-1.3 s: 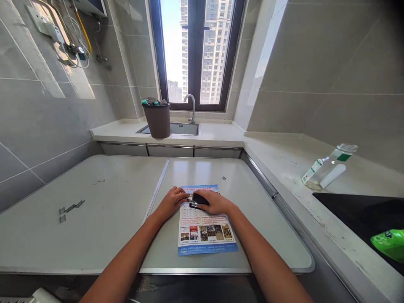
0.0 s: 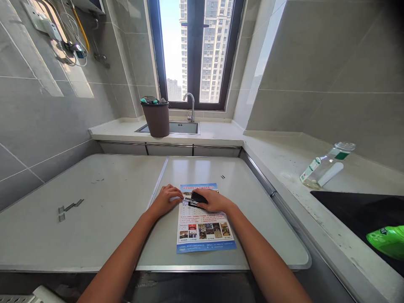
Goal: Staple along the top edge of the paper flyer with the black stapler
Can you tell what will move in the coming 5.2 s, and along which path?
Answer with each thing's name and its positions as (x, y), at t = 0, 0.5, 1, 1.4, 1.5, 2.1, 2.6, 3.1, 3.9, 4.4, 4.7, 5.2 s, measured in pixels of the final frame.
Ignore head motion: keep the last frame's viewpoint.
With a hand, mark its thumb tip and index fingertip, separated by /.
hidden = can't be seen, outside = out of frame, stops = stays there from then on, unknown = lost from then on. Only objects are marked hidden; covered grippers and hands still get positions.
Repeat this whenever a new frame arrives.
black stapler with orange button: (199, 199) (196, 202) (194, 203) (204, 187) (210, 183) (219, 181) (215, 184) (212, 183) (210, 184) (210, 184) (222, 182) (191, 199)
left hand: (182, 199)/(183, 200) (186, 204)/(185, 199) (189, 206)/(184, 199) (185, 199)/(185, 194) (186, 201)/(186, 193) (187, 202)/(189, 192) (187, 204)/(190, 193) (188, 205)/(191, 194) (188, 206)/(191, 194) (187, 205)/(190, 194) (187, 204)/(189, 193) (181, 194)/(185, 187)
right hand: (198, 206)/(192, 197) (194, 207)/(186, 197) (191, 210)/(185, 199) (202, 191)/(199, 182) (208, 186)/(206, 178) (220, 184)/(216, 176) (214, 187)/(208, 179) (211, 185)/(206, 180) (211, 187)/(205, 184) (214, 189)/(207, 183) (230, 186)/(227, 184) (193, 207)/(195, 203)

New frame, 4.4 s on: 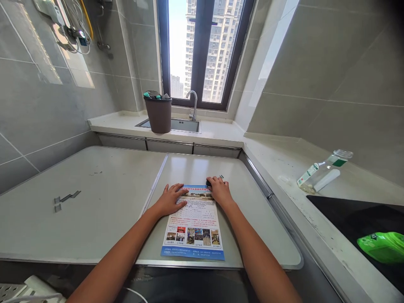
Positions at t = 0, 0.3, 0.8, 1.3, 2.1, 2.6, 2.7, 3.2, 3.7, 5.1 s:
black stapler with orange button: (210, 183) (222, 181) (190, 196) (217, 199) (222, 198) (181, 193) (172, 194) (189, 197) (200, 199) (177, 195)
blue and white paper flyer: (195, 220) (195, 220) (195, 218) (222, 218) (225, 213) (183, 208) (173, 209) (190, 212) (201, 215) (178, 209)
left hand: (186, 201)/(189, 191) (185, 200)/(189, 190) (180, 191)/(185, 184) (177, 190)/(183, 186) (176, 185)/(181, 184) (153, 173)/(158, 175) (147, 173)/(152, 176) (150, 176)/(154, 177) (157, 176)/(154, 186) (160, 177)/(151, 186)
right hand: (213, 187)/(207, 181) (229, 185)/(226, 183) (191, 204)/(194, 200) (219, 207)/(215, 198) (217, 187)/(217, 177) (179, 183)/(180, 172) (170, 182)/(172, 171) (187, 186)/(188, 175) (197, 187)/(197, 179) (207, 173)/(213, 179)

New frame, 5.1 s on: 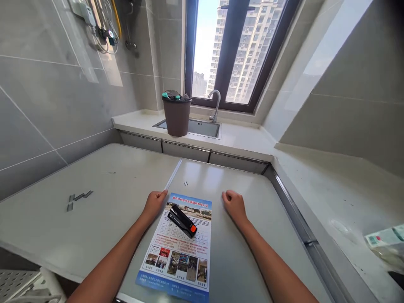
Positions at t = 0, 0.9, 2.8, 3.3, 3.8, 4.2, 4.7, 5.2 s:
right hand: (223, 191)/(228, 201) (219, 199)/(230, 203) unknown

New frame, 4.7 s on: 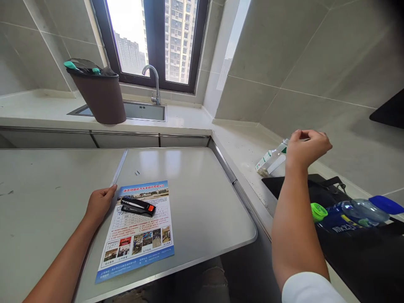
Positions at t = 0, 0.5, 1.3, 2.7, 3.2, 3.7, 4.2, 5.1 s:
black stapler with orange button: (138, 206) (136, 206) (165, 198) (173, 184) (174, 184) (174, 184) (174, 184) (174, 180)
blue and white paper flyer: (140, 225) (140, 225) (170, 216) (173, 201) stops
left hand: (118, 186)/(107, 199) (118, 187)/(107, 201) (139, 188)/(140, 193) (164, 191)/(162, 186) (163, 191)/(163, 187) (164, 191)/(163, 187) (162, 191)/(162, 186) (160, 179)/(162, 181)
right hand: (297, 135)/(294, 133) (134, 214)/(142, 197) (168, 200)/(167, 194) (176, 186)/(172, 182) (187, 179)/(180, 178) (186, 181)/(179, 182) (182, 180)/(176, 180) (173, 191)/(169, 186)

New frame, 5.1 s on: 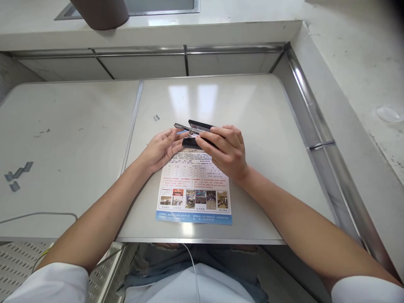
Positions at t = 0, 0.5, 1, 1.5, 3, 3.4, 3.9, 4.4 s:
black stapler with orange button: (202, 133) (202, 136) (214, 128) (200, 147) (203, 147) stops
short silver staple strip: hidden (177, 130) (165, 124) (173, 132) hidden (236, 116) (232, 119) (230, 122)
left hand: (179, 130)/(184, 132) (181, 130)/(186, 133) (169, 126)/(169, 123) (179, 137)/(174, 132) (185, 154)/(185, 145) (173, 132)/(170, 119) (169, 132)/(170, 121) (164, 132)/(170, 126)
right hand: (200, 149)/(193, 142) (196, 156)/(192, 149) (214, 136)/(212, 124) (203, 152)/(198, 141) (202, 149)/(200, 146) (238, 117)/(237, 117) (236, 123)/(234, 122) (240, 126)/(232, 122)

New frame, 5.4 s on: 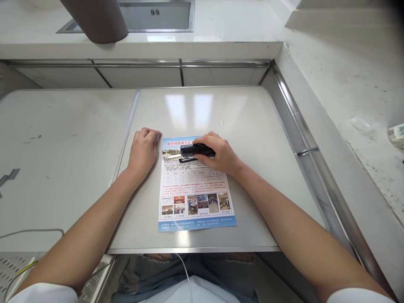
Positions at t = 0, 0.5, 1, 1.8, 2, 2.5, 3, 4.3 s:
short silver staple strip: hidden hidden hidden hidden hidden (173, 147) (173, 149) (174, 155)
left hand: (156, 139)/(163, 138) (162, 136)/(167, 134) (169, 139)/(171, 141) (174, 144)/(178, 143) (175, 145)/(179, 144) (177, 148)/(177, 144) (177, 147)/(177, 147) (181, 157)/(181, 155)

